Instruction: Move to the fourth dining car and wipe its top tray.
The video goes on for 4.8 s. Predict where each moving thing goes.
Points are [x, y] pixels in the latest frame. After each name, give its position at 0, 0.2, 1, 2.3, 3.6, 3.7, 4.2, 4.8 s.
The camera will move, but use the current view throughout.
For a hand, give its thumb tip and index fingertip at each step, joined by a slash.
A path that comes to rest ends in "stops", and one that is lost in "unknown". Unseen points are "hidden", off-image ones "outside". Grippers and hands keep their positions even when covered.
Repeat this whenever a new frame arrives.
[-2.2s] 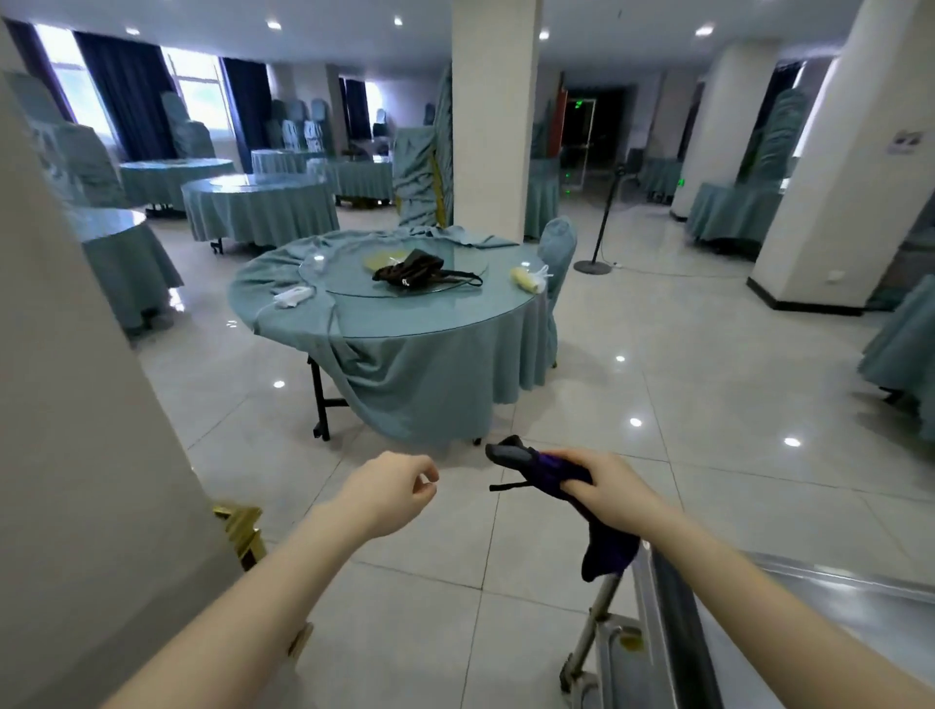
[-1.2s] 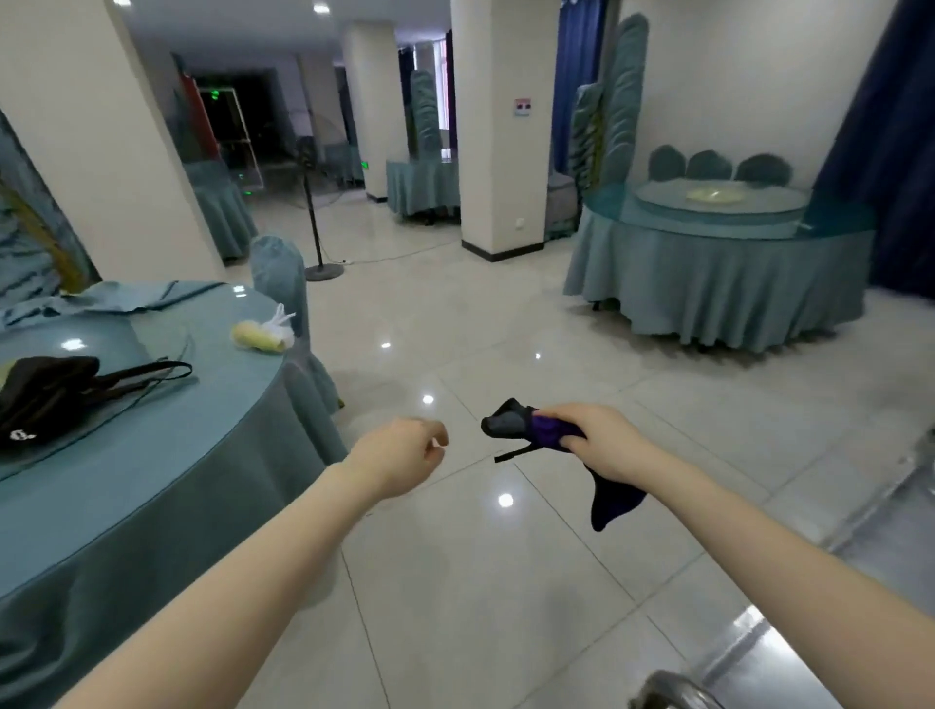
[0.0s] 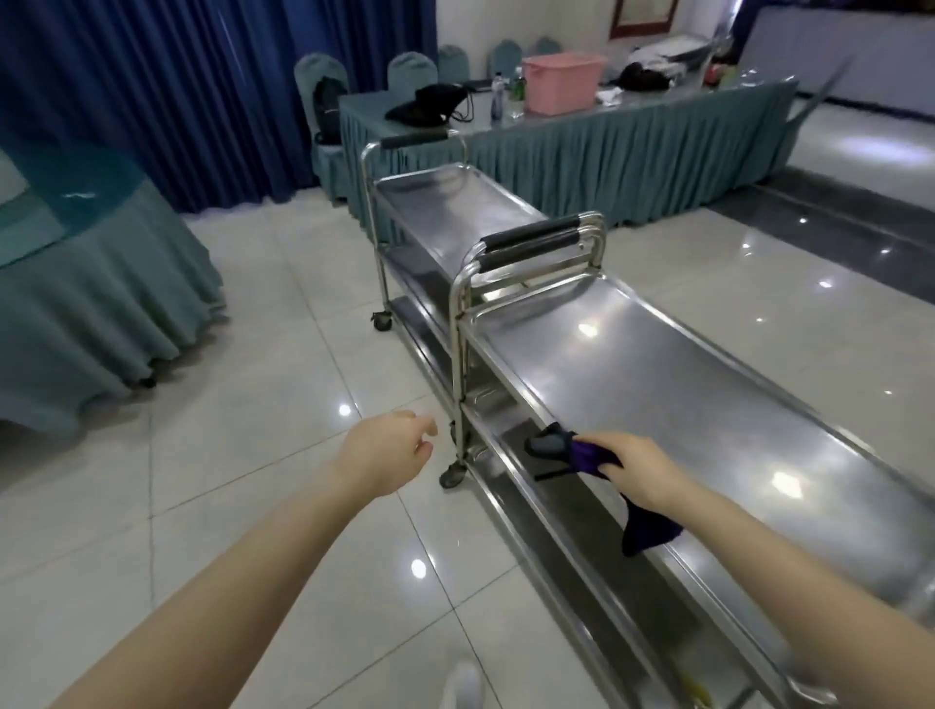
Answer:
purple and black cleaning cloth: [606, 471] [603, 431] [555, 410] [495, 428] [517, 391] [499, 409] [518, 397] [557, 416]
left hand: [428, 430]/[435, 422] [447, 384]/[454, 381] [486, 326]/[496, 328] [494, 392]/[504, 385] [485, 382]/[495, 371] [483, 384]/[494, 373] [485, 386]/[494, 379] [490, 397]/[504, 388]
right hand: [607, 468]/[575, 444] [608, 427]/[583, 403] [556, 404]/[561, 384] [480, 435]/[487, 416] [503, 392]/[505, 379] [482, 412]/[481, 398] [505, 398]/[508, 383] [546, 406]/[555, 396]

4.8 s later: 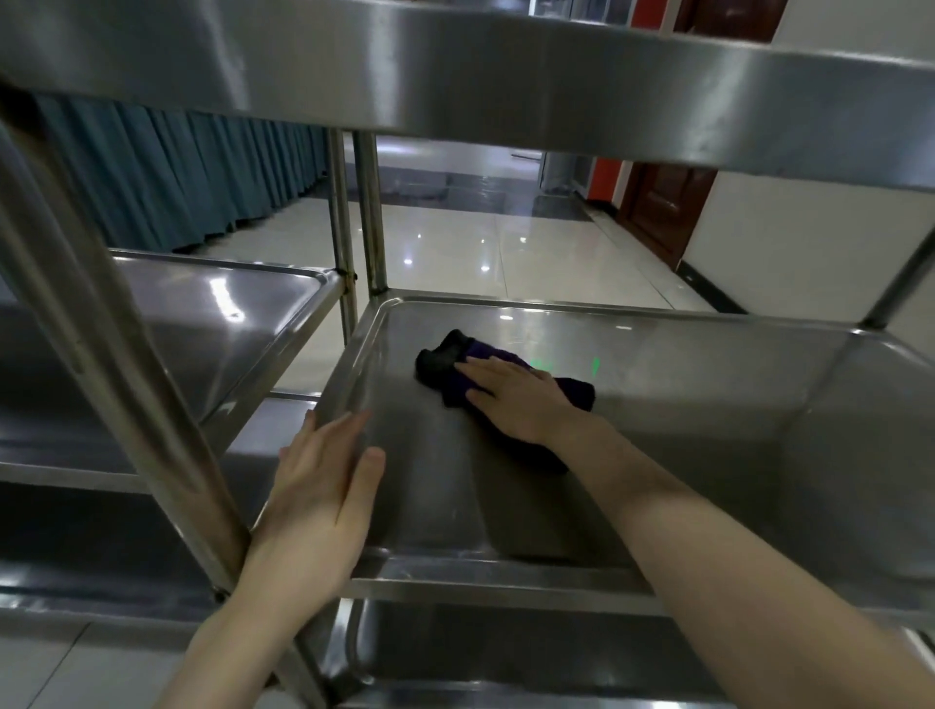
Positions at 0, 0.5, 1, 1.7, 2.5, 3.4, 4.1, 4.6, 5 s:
purple and black cleaning cloth: [500, 389] [559, 402] [593, 511] [609, 504] [624, 418] [703, 419] [747, 404] [803, 458] [877, 537]
left hand: [371, 449]/[369, 406] [498, 442]/[502, 405] [494, 461]/[497, 461] [507, 469]/[504, 455] [507, 476]/[504, 458] [669, 461]/[647, 434] [696, 468]/[683, 440] [685, 474]/[674, 438] [733, 454]/[719, 426]
right hand: [467, 386]/[455, 359] [539, 393]/[524, 368] [593, 528]/[549, 492] [605, 513]/[564, 476] [606, 404]/[591, 378] [681, 415]/[656, 385] [722, 388]/[701, 364] [779, 442]/[745, 411] [869, 549]/[813, 498]

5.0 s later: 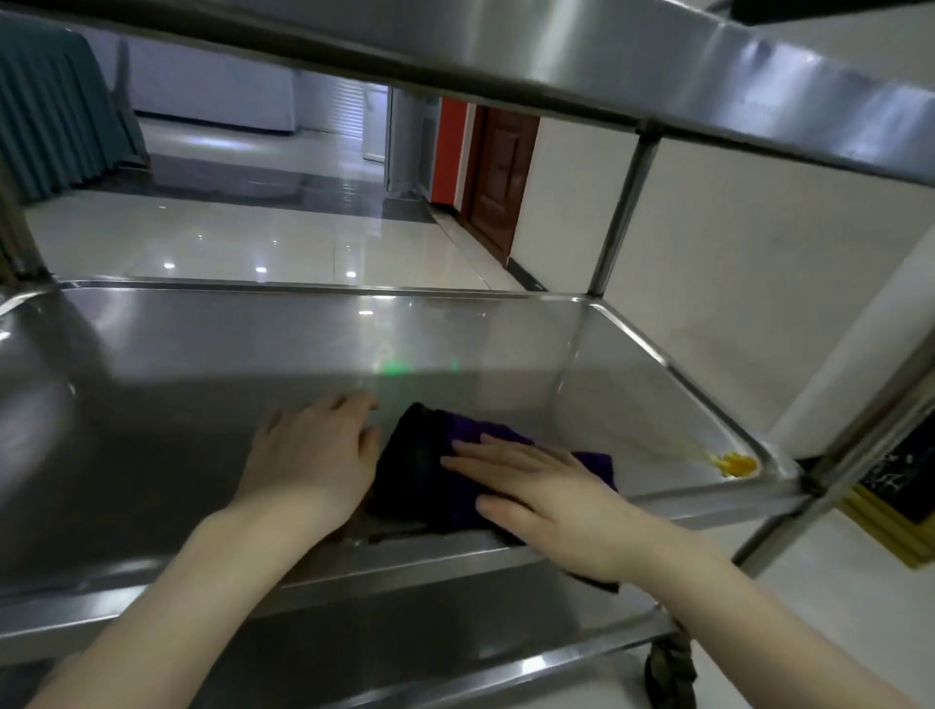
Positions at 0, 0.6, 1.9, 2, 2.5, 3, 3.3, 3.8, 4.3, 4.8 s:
purple and black cleaning cloth: [485, 477] [533, 412] [620, 377] [619, 392] [653, 388] [704, 453] [593, 376] [683, 401] [719, 438] [606, 437]
left hand: [372, 416]/[377, 389] [451, 438]/[445, 418] [556, 449]/[542, 405] [556, 450]/[542, 407] [555, 453]/[541, 410] [552, 461]/[539, 414] [552, 462]/[523, 419] [539, 450]/[511, 426] [512, 467]/[500, 447] [408, 502]/[418, 481]
right hand: [474, 490]/[439, 449] [512, 407]/[496, 379] [595, 366]/[587, 347] [599, 387]/[585, 363] [633, 375]/[622, 356] [683, 440]/[661, 407] [567, 366]/[561, 344] [648, 389]/[646, 368] [695, 426]/[691, 404] [588, 424]/[577, 396]

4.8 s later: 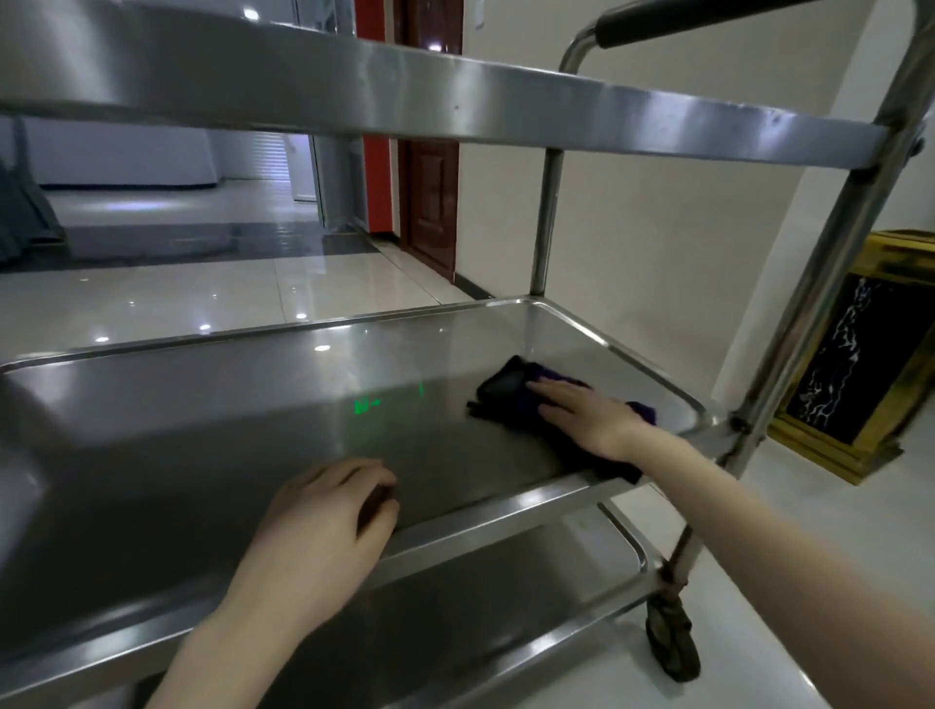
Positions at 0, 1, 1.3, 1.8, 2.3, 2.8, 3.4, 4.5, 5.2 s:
purple and black cleaning cloth: [558, 412] [561, 398] [351, 474] [420, 451] [520, 410] [206, 476] [84, 459] outside outside
left hand: [389, 499]/[395, 480] [318, 519]/[318, 493] [233, 505]/[237, 486] [152, 523]/[152, 482] outside outside outside outside outside
right hand: [541, 404]/[528, 383] [528, 386]/[529, 367] [320, 491]/[302, 451] [381, 451]/[384, 415] [492, 402]/[499, 379] [169, 478]/[166, 438] [4, 486]/[25, 442] outside outside

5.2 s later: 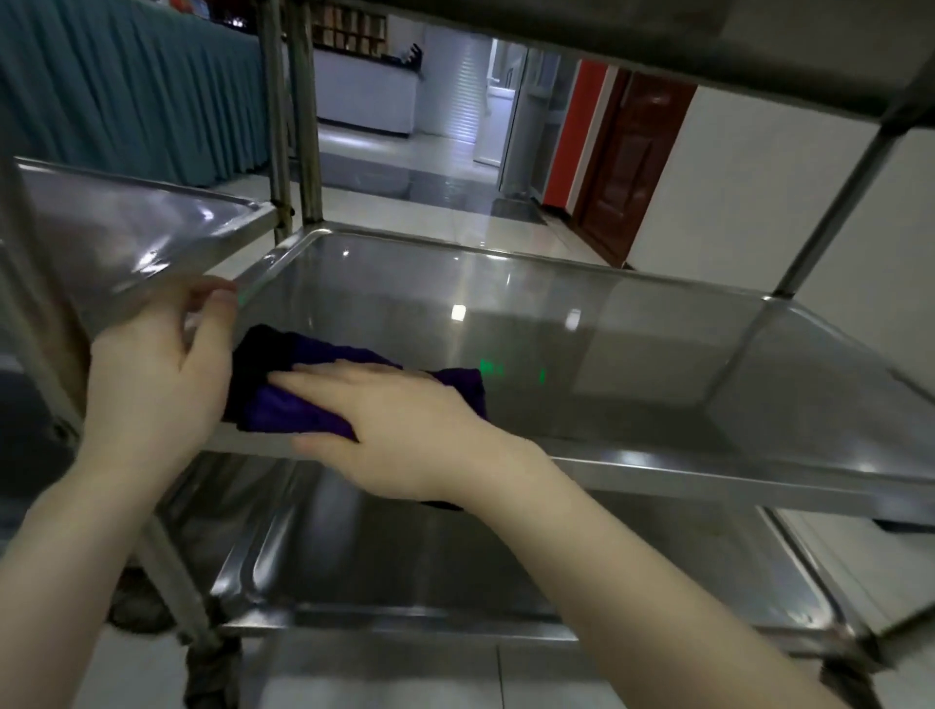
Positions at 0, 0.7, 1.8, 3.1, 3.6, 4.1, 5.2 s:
purple and black cleaning cloth: [348, 392] [371, 602] [348, 569] [449, 513] [500, 569] [534, 578] [606, 501]
left hand: [217, 288]/[232, 280] [258, 619]/[253, 566] [278, 563]/[282, 528] [333, 561]/[328, 542] [439, 562]/[434, 531] [455, 577]/[436, 553] [562, 588]/[540, 540]
right hand: [291, 421]/[272, 363] [399, 605]/[367, 571] [322, 595]/[302, 562] [435, 526]/[423, 495] [493, 584]/[475, 549] [527, 609]/[507, 569] [587, 502]/[583, 476]

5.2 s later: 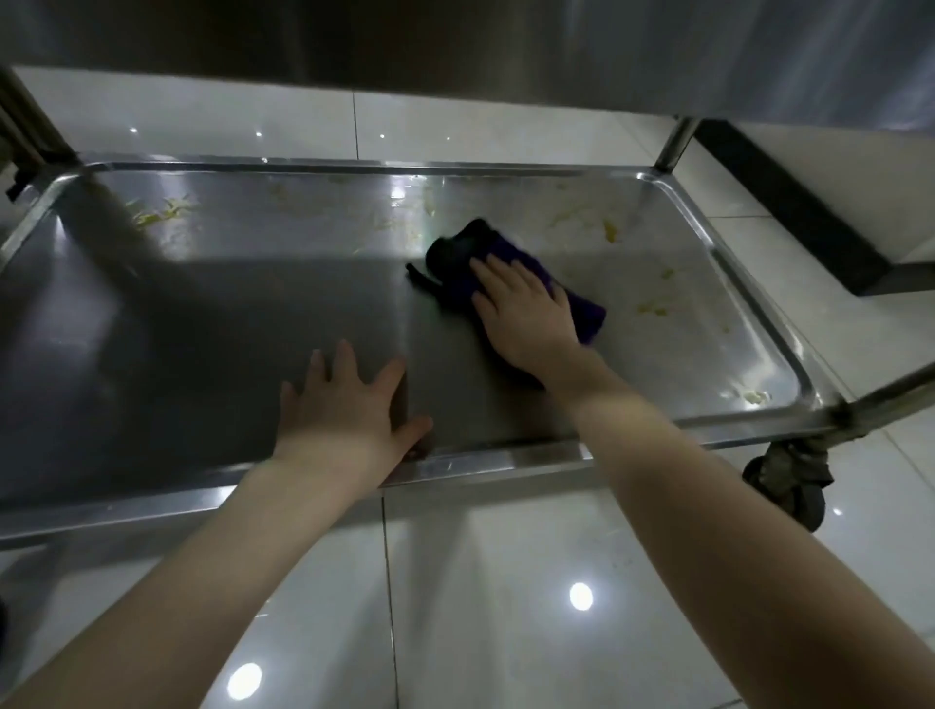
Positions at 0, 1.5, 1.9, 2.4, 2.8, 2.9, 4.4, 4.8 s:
purple and black cleaning cloth: [508, 289] [650, 368] [641, 279] [684, 280] [733, 362] [732, 343] [685, 312] [572, 363]
left hand: [427, 413]/[401, 354] [562, 408]/[536, 344] [564, 394]/[555, 339] [584, 392]/[574, 335] [584, 395]/[573, 338] [585, 397]/[574, 338] [555, 388]/[538, 354] [506, 384]/[507, 361]
right hand: [477, 294]/[476, 259] [625, 385]/[616, 339] [610, 273]/[614, 246] [656, 274]/[658, 246] [703, 375]/[700, 332] [704, 344]/[703, 307] [669, 309]/[669, 279] [555, 379]/[541, 338]

